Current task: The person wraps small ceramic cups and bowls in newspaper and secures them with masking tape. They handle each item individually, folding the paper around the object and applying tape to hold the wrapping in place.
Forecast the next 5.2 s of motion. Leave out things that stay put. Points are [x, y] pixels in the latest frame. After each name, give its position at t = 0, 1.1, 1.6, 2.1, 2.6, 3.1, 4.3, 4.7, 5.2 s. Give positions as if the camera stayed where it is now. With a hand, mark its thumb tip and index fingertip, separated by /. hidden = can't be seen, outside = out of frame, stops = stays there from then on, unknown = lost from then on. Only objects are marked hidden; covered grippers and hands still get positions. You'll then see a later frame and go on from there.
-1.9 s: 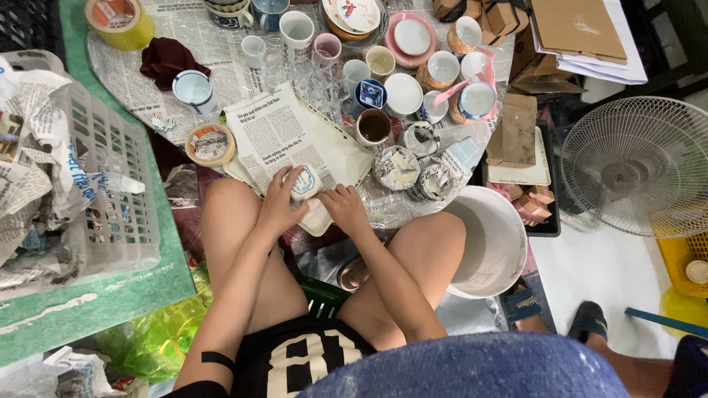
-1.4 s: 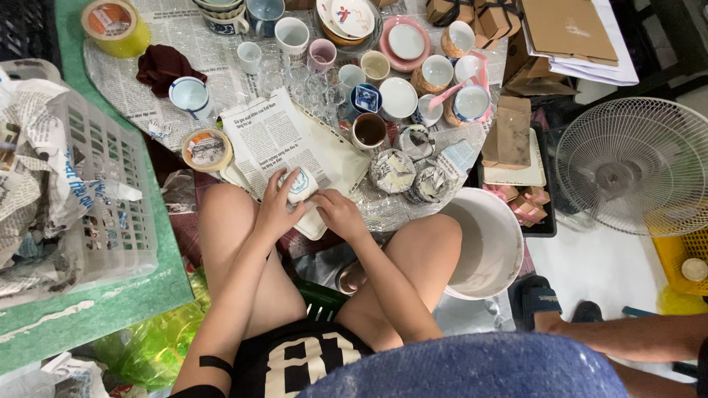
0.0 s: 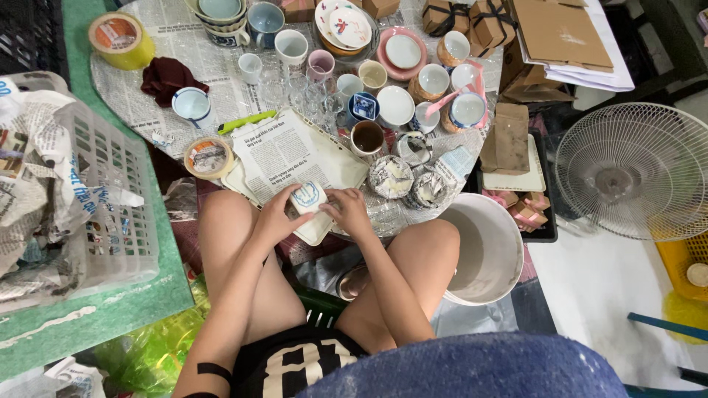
small white ceramic cup with blue markings: [308, 197] [286, 193] hidden hidden hidden hidden hidden hidden hidden
newspaper sheet with blue headline: [279, 160] [276, 156] [277, 157] [277, 154] [279, 151] [282, 159] [292, 164] stops
left hand: [312, 216]/[299, 185] [289, 184]/[284, 180] [291, 202]/[289, 178] [290, 188]/[287, 167] [290, 188]/[284, 160] [290, 194]/[283, 168] [292, 187]/[290, 161] [292, 193]/[291, 164] [299, 193]/[291, 155]
right hand: [320, 208]/[325, 192] [309, 200]/[294, 170] [295, 185]/[288, 159] [297, 180]/[289, 155] [298, 185]/[291, 157] [295, 189]/[290, 161] [303, 180]/[300, 152] [300, 181]/[299, 155] [307, 177]/[302, 158]

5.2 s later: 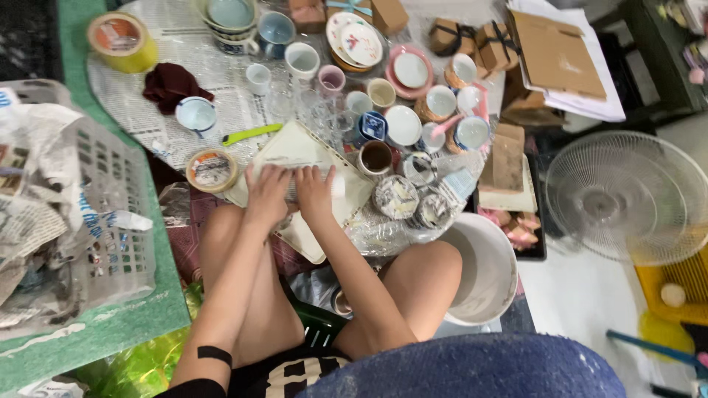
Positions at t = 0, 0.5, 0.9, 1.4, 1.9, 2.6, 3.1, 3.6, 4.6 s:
newspaper sheet with blue headline: [295, 180] [294, 182] [293, 188] [297, 185] [294, 186] [293, 192] [300, 191] [333, 231] [305, 210]
left hand: [298, 208]/[292, 170] [295, 210]/[290, 179] [295, 219]/[287, 184] [297, 217]/[289, 185] [294, 215]/[285, 163] [291, 211]/[290, 172] [301, 214]/[282, 177] [322, 249]/[307, 215] [300, 242]/[285, 220]
right hand: [306, 190]/[302, 171] [306, 203]/[300, 178] [298, 216]/[299, 182] [311, 213]/[303, 184] [303, 213]/[290, 155] [301, 211]/[302, 173] [312, 211]/[314, 181] [304, 252]/[325, 212] [294, 237]/[326, 206]

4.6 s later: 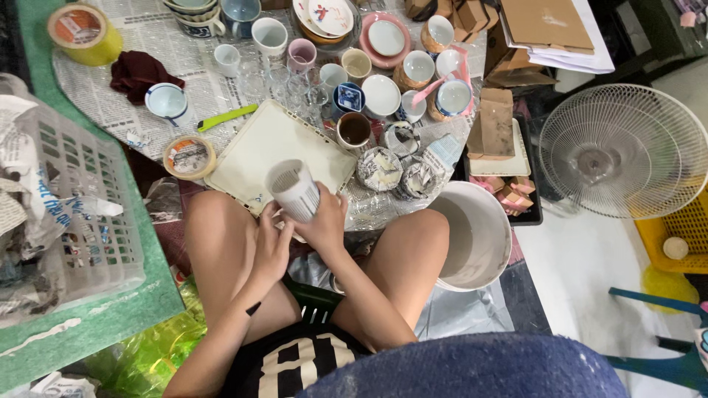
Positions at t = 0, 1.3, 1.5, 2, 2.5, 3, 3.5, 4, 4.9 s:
newspaper sheet with blue headline: [294, 191] [279, 197] [283, 193] [286, 195] [287, 194] [291, 199] [299, 204] [303, 208] [296, 205]
short strip of masking tape: hidden hidden hidden [347, 204] [344, 204] [337, 213] [311, 206] [316, 208] [306, 199]
left hand: [292, 224]/[275, 203] [282, 198]/[294, 185] [285, 197]/[297, 182] [290, 197]/[299, 183] [291, 197]/[298, 184] [297, 202]/[296, 193] [306, 208]/[303, 196] [307, 216]/[307, 200] [300, 211]/[308, 197]
right hand: [285, 219]/[315, 186] [301, 214]/[301, 199] [337, 196]/[341, 190] [342, 205]/[352, 198] [349, 208]/[358, 201] [345, 209]/[346, 205] [317, 207]/[319, 205] [317, 210]/[332, 197] [333, 203]/[339, 195]

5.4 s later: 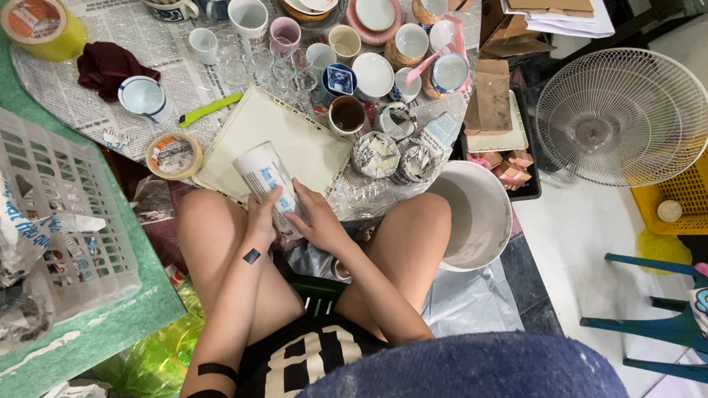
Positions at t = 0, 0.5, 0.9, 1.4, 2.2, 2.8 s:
newspaper sheet with blue headline: [271, 189] [275, 192] [273, 193] [288, 202] stops
left hand: [278, 190]/[278, 182] [256, 177]/[285, 175] [290, 196]/[268, 179] [300, 199]/[270, 173] [272, 179]/[296, 184] [272, 178]/[296, 183]
right hand: [289, 216]/[295, 180] [334, 200]/[322, 189] [318, 213]/[311, 197] [321, 208]/[318, 191] [300, 213]/[299, 204] [294, 208]/[296, 197]

